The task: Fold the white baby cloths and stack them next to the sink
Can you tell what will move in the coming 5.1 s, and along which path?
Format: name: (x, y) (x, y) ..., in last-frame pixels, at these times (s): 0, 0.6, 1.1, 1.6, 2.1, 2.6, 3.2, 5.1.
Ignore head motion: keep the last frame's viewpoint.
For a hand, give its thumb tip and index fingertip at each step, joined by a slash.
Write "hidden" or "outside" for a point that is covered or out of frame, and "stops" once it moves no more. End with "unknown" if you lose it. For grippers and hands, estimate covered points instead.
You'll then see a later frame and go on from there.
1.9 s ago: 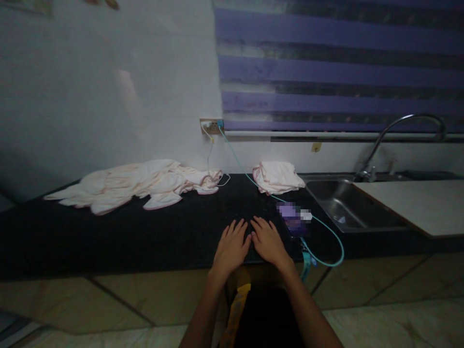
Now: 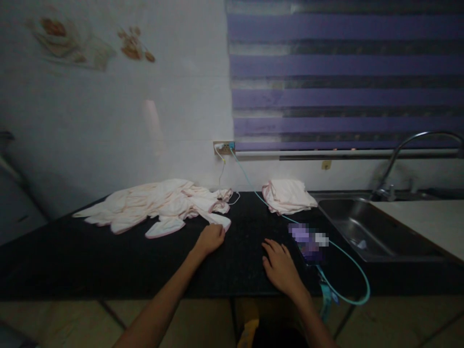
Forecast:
white long-sleeved baby garment with pink trim: (199, 209) (213, 236) (233, 234) (235, 233) (244, 229) (256, 236) (255, 276) (223, 274)
stained white baby garment: (138, 203) (138, 203) (153, 206) (140, 209) stops
left hand: (224, 230)/(222, 235) (279, 309)/(276, 312) (197, 226)/(194, 222) unknown
right hand: (266, 258)/(261, 246) (258, 266)/(255, 255) (277, 246)/(271, 248) (266, 254)/(268, 258) (266, 257)/(268, 256) (264, 281)/(261, 252) (267, 264)/(267, 255) (276, 255)/(276, 250)

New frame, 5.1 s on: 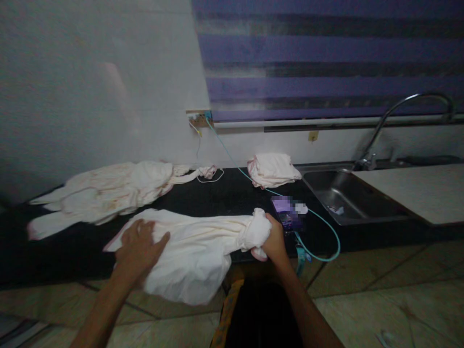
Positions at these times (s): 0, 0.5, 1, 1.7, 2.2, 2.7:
white long-sleeved baby garment with pink trim: (194, 251) (199, 259) (190, 261) (186, 282) (195, 310) (209, 334)
left hand: (166, 232)/(153, 223) (170, 246)/(174, 242) (174, 227)/(182, 217) (150, 239)/(150, 235) unknown
right hand: (254, 228)/(255, 223) (262, 223)/(263, 213) (259, 264)/(246, 247) (217, 269)/(229, 262) (257, 280)/(254, 273) (294, 286)/(281, 292)

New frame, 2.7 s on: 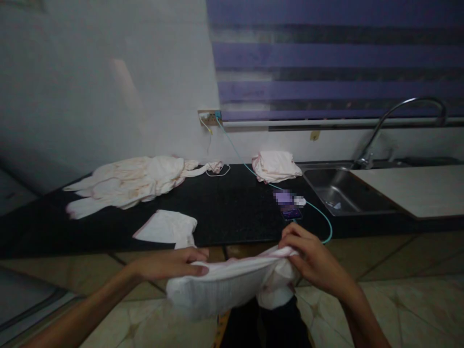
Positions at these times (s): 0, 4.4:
white long-sleeved baby garment with pink trim: (225, 280) (225, 235)
left hand: (206, 271)/(199, 277) (219, 189)/(213, 182)
right hand: (289, 253)/(279, 255) (243, 184)/(242, 173)

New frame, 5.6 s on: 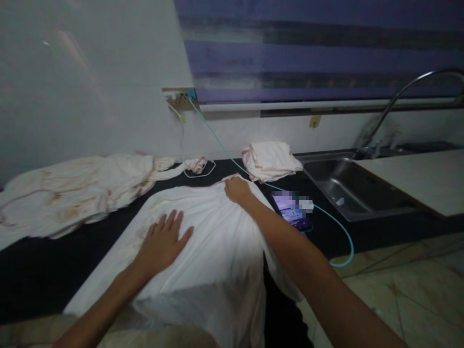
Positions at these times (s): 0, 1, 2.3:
left hand: (188, 231)/(182, 215) (222, 295)/(224, 295) (251, 203)/(252, 201)
right hand: (228, 186)/(228, 185) (214, 220)/(221, 204) (300, 295)/(303, 285)

